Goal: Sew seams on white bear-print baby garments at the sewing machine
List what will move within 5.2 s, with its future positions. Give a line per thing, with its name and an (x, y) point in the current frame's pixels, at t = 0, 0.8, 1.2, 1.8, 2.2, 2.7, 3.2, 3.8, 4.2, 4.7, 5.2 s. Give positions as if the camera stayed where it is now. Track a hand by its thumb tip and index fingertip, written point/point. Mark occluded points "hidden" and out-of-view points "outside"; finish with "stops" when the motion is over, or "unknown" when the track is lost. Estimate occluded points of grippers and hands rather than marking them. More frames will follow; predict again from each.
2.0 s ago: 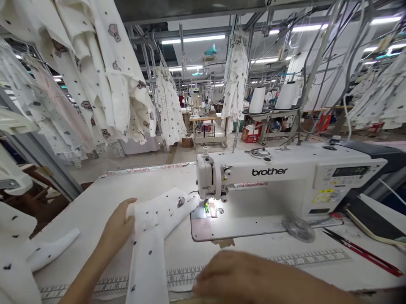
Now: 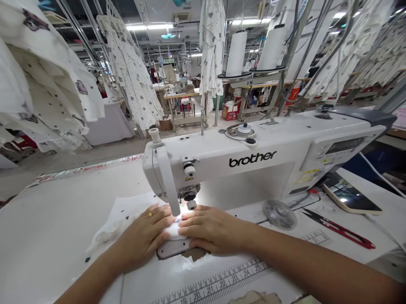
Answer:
small white bear-print garment panel with ruffles: (130, 221) (127, 221) (126, 222) (124, 224) (124, 224) (125, 214) (124, 212) (121, 211) (106, 250) (93, 259) (102, 256)
left hand: (168, 233)/(179, 220) (171, 234)/(178, 213) (169, 223)/(177, 223) (177, 228)/(175, 218) (172, 225)/(177, 226) (170, 223)/(179, 221) (159, 217)/(178, 214) (158, 213)/(177, 209) (138, 189)/(148, 187) (166, 230)/(164, 231) (160, 239)/(182, 223)
right hand: (190, 246)/(181, 239) (189, 228)/(183, 222) (187, 229)/(187, 223) (181, 229)/(184, 227) (182, 225)/(183, 224) (187, 234)/(184, 226) (182, 241)/(178, 219) (186, 234)/(184, 217) (183, 227)/(183, 217) (186, 246)/(180, 241) (185, 259)/(183, 232)

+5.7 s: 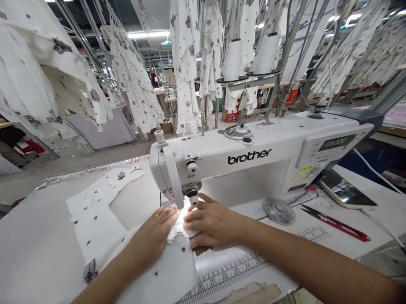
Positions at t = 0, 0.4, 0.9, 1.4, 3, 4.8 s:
small white bear-print garment panel with ruffles: (117, 241) (119, 241) (120, 237) (122, 233) (130, 280) (156, 259)
left hand: (166, 225)/(182, 214) (171, 230)/(186, 226) (167, 228)/(188, 224) (163, 219)/(182, 211) outside/(164, 281) unknown
right hand: (190, 249)/(189, 233) (190, 245)/(186, 227) (191, 239)/(186, 226) (189, 238)/(185, 223) (183, 283)/(168, 261) (191, 241)/(179, 233)

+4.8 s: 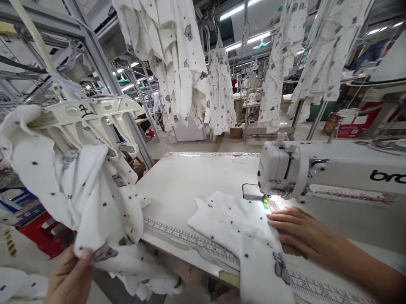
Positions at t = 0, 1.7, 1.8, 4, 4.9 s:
small white bear-print garment panel with ruffles: (241, 232) (234, 248) (234, 248) hidden hidden
large white bear-print baby garment: (108, 220) hidden (160, 266) (218, 234) (225, 216)
right hand: (281, 238)/(266, 224) outside/(199, 302) outside/(179, 291) unknown

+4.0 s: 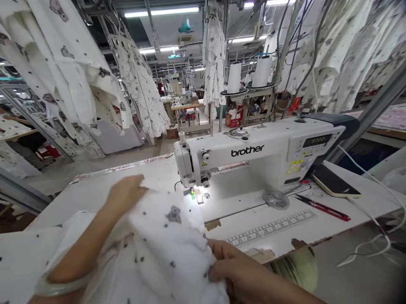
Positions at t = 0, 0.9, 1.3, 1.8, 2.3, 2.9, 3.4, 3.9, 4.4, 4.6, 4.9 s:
large white bear-print baby garment: (152, 253) (155, 230) (148, 225) (146, 228) (148, 229) (149, 229) (156, 229) (160, 228) (155, 224) (152, 224) (154, 219)
left hand: (143, 186)/(140, 186) (186, 195)/(180, 201) (189, 203)/(185, 209) (188, 202)/(184, 208) (188, 202)/(187, 204) (187, 197)/(188, 200) (190, 219)/(194, 204) (179, 220)/(186, 218) (189, 226)/(201, 222) (189, 210)/(198, 209) (191, 219)/(200, 203)

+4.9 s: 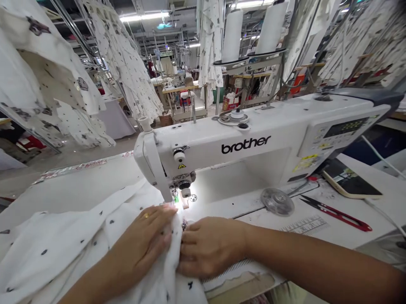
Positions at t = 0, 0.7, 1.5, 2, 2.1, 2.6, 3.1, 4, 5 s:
large white bear-print baby garment: (108, 245) (109, 248) (121, 243) (116, 241) (119, 241) (121, 243) (117, 251) (124, 243) (108, 263)
left hand: (166, 236)/(179, 214) (159, 216)/(158, 221) (158, 234)/(172, 226) (160, 224)/(175, 218) (162, 217)/(171, 211) (154, 219)/(171, 205) (165, 209)/(166, 206) (166, 225)/(182, 222) (166, 226)/(177, 210)
right hand: (185, 262)/(186, 259) (179, 231)/(181, 227) (187, 234)/(183, 236) (187, 227)/(184, 228) (186, 223)/(180, 222) (184, 215)/(182, 214) (182, 216)/(177, 214) (189, 224)/(188, 227) (192, 222)/(188, 214)

